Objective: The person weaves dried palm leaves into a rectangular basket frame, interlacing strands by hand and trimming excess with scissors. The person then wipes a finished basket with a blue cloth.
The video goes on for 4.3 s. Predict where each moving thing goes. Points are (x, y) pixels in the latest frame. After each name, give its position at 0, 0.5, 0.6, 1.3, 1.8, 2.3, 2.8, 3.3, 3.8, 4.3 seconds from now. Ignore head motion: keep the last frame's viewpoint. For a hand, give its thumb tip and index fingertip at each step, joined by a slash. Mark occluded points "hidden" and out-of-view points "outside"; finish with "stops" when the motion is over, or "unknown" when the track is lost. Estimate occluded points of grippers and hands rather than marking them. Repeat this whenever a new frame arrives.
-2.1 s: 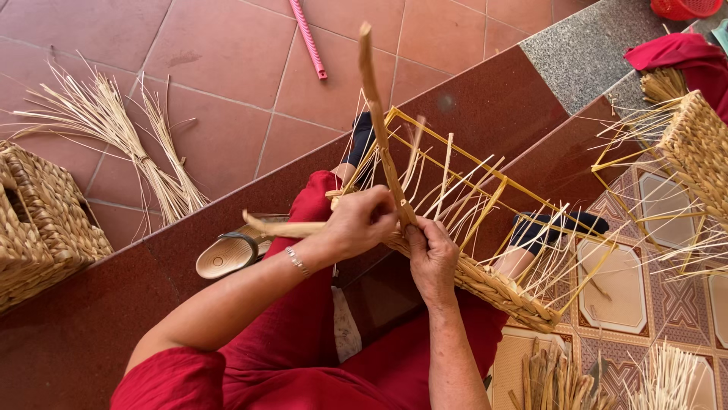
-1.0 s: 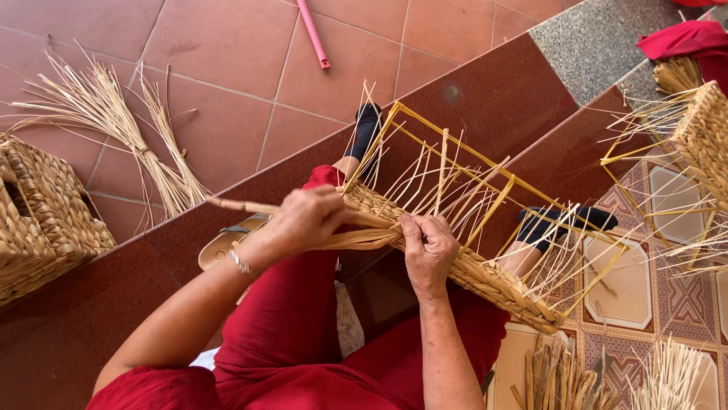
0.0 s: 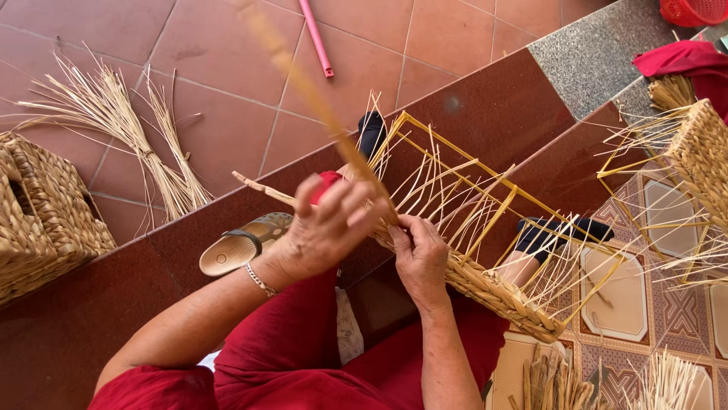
partly woven basket on yellow wire frame: (489, 237) (491, 236) (492, 236) (493, 236) (485, 227) (487, 219) (503, 214) stops
left hand: (364, 220)/(378, 205) (399, 201)/(394, 195) (380, 192)/(380, 195) (353, 213)/(343, 201) (350, 200)/(339, 198) (366, 215)/(357, 217) (384, 219)/(372, 222) (380, 231)/(373, 218) (370, 233)/(384, 221) (397, 214)/(402, 215)
right hand: (390, 227)/(394, 220) (404, 222)/(404, 215) (401, 220)/(401, 214) (394, 212)/(396, 218) (469, 250)/(476, 248) (564, 279)/(588, 276) (430, 253)/(439, 233) (414, 246)/(412, 223) (409, 228)/(411, 222) (413, 220)/(413, 213)

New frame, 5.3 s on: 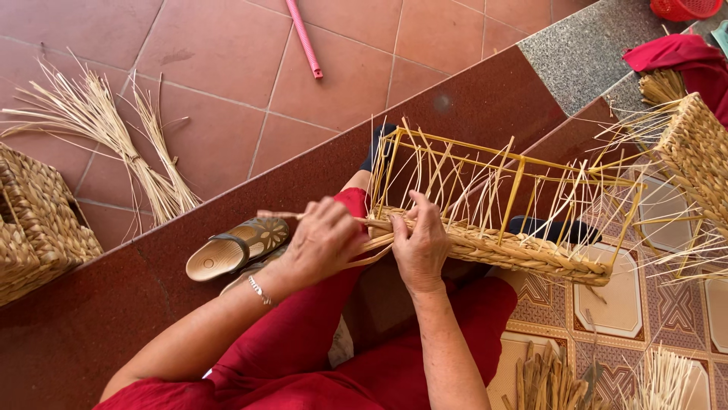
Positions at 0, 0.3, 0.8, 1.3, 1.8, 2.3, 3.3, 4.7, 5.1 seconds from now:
partly woven basket on yellow wire frame: (500, 214) (501, 215) (498, 216) (498, 216) (501, 215) (482, 213) (452, 183) (566, 229) (635, 204)
left hand: (365, 243)/(354, 230) (348, 238)/(354, 231) (375, 204)/(383, 190) (369, 200)/(369, 194) (348, 219)/(346, 222) (303, 191)/(304, 200) (378, 211)/(368, 204) (554, 198)/(551, 185) (639, 158)/(634, 152)
right hand: (397, 212)/(410, 197) (386, 221)/(384, 212) (394, 206)/(397, 200) (369, 218)/(382, 212) (377, 211)/(382, 204) (370, 208)/(379, 198) (595, 251)/(604, 238) (692, 343)/(692, 338) outside

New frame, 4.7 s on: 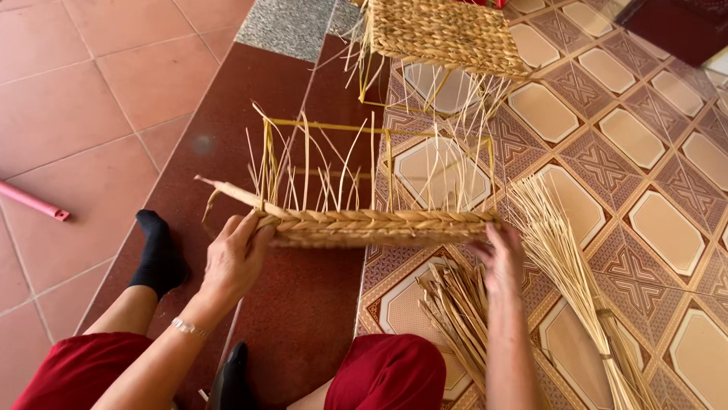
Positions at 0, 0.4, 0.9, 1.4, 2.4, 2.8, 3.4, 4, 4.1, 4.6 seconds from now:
partly woven basket on yellow wire frame: (375, 191) (404, 132) (374, 123) (388, 130) (374, 128) stops
thin loose straw strands: hidden (453, 209) (458, 214) (457, 234) (476, 231) (420, 203) (288, 270) (143, 323) (120, 312) (104, 278)
tan clog sandal: outside outside outside outside outside outside outside outside outside (221, 394)
left hand: (267, 229)/(263, 215) (307, 137)/(304, 133) (312, 88)/(305, 94) (330, 100)/(322, 79) (396, 246)/(399, 241) (373, 275)/(373, 269) (270, 329)/(275, 321) outside/(163, 407) outside outside
right hand: (489, 229)/(489, 222) (524, 168)/(523, 158) (461, 210)/(466, 214) (455, 241)/(458, 245) (472, 236)/(471, 233) (405, 254)/(404, 248) (282, 313)/(278, 307) (124, 396)/(114, 391) (95, 389)/(88, 390) (92, 313)/(92, 314)

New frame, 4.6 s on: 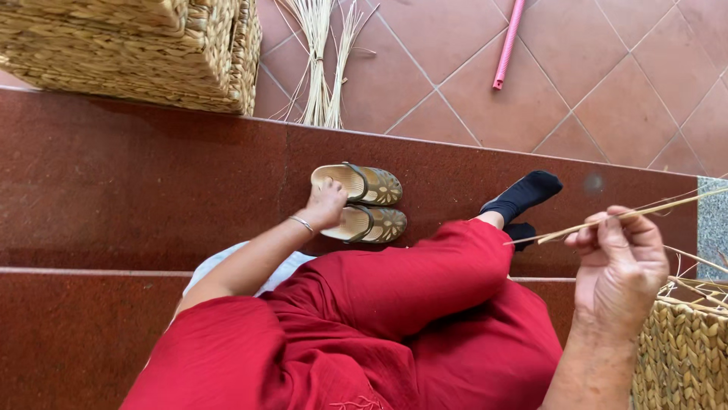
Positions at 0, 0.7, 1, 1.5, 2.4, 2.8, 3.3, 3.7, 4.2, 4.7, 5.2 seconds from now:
thin loose straw strands: (637, 213) (608, 170) (583, 113) (522, 45) (494, 56) outside outside (672, 97) (670, 125) (671, 109) (665, 129)
small tied bundle of pale straw: (340, 71) (340, 71) (340, 71) (340, 71) (348, 49) (439, 7) (500, 76) (510, 99) (520, 94) (510, 97) (511, 97)
tan clog sandal: (357, 184) (282, 202) (190, 227) (184, 242) (161, 302) stops
tan clog sandal: (364, 223) (266, 243) (201, 272) (189, 269) stops
left hand: (347, 219)/(349, 190) (267, 225)/(274, 222) (183, 253)/(188, 248) (284, 130)/(281, 130) (347, 90)/(342, 94) (416, 60)/(418, 66) (451, 127)/(463, 136) (452, 138)/(469, 142) (459, 127)/(465, 156) (459, 130)/(471, 150) (461, 135)/(476, 139)
right hand: (610, 217)/(613, 219) (576, 183)/(577, 177) (552, 122)/(554, 118) (482, 83)/(484, 77) (455, 84)/(451, 86) (505, 24)/(509, 20) (571, 100)/(590, 87) (519, 124)/(523, 115) (532, 129)/(530, 119) (522, 129)/(524, 117) (519, 125)/(524, 114)

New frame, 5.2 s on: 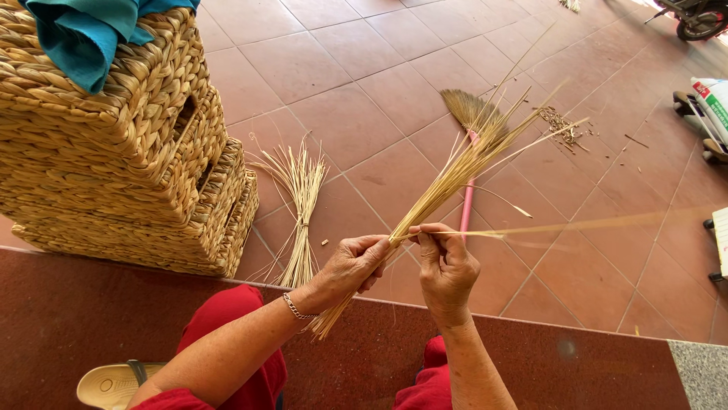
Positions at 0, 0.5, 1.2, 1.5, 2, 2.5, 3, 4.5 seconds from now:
thin loose straw strands: (503, 233) (497, 238) (492, 245) (493, 245) (476, 271) (484, 275) (501, 225) (470, 235)
small tied bundle of pale straw: (414, 216) (409, 215) (415, 216) (413, 217) (413, 217) (413, 217) (407, 207) (405, 230)
left hand: (386, 242)/(399, 246) (384, 243)/(396, 241) (383, 244)/(394, 240) (382, 246)/(389, 239) (381, 242)/(381, 247) (382, 242)/(376, 253) (374, 235)/(377, 246) (385, 262)/(388, 251)
right hand: (420, 234)/(422, 226) (406, 239)/(409, 231) (405, 235)/(408, 231) (404, 236)/(405, 230) (402, 236)/(405, 236) (399, 241)/(402, 238) (409, 233)/(408, 229) (415, 273)/(410, 279)

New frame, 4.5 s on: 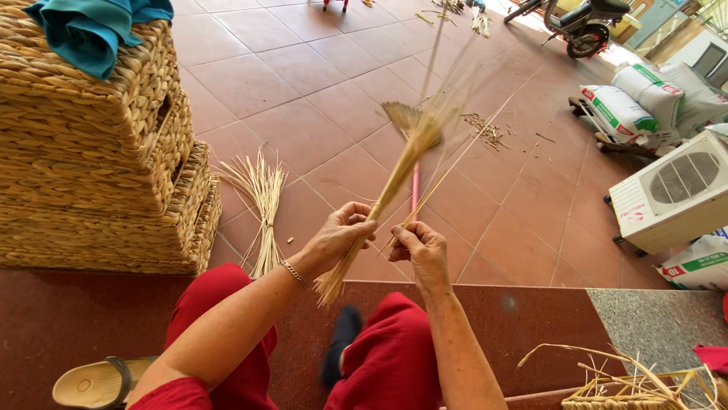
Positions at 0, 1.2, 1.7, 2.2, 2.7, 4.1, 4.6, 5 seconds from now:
thin loose straw strands: (441, 180) outside (560, 375) stops
small tied bundle of pale straw: (387, 194) hidden (299, 210) (252, 208) (261, 208) stops
finished woven rectangular basket: (80, 85) (80, 85) (80, 85) (80, 85) (80, 85) (322, 198) (359, 263) (350, 271)
blue cloth: (93, 28) (93, 28) (93, 28) (93, 28) (93, 28) (414, 181) (417, 259) (409, 257)
left hand: (373, 222)/(373, 215) (293, 207)/(294, 205) (302, 232)/(299, 219) (259, 217)/(247, 205) outside (255, 244)/(233, 200) (326, 258)/(319, 248) (311, 268)/(296, 262)
right hand: (399, 228)/(395, 234) outside (431, 350)/(431, 346) (410, 328)/(410, 319) (351, 208)/(346, 200) (427, 184)/(423, 175) (429, 252)/(422, 252) (423, 248)/(425, 247)

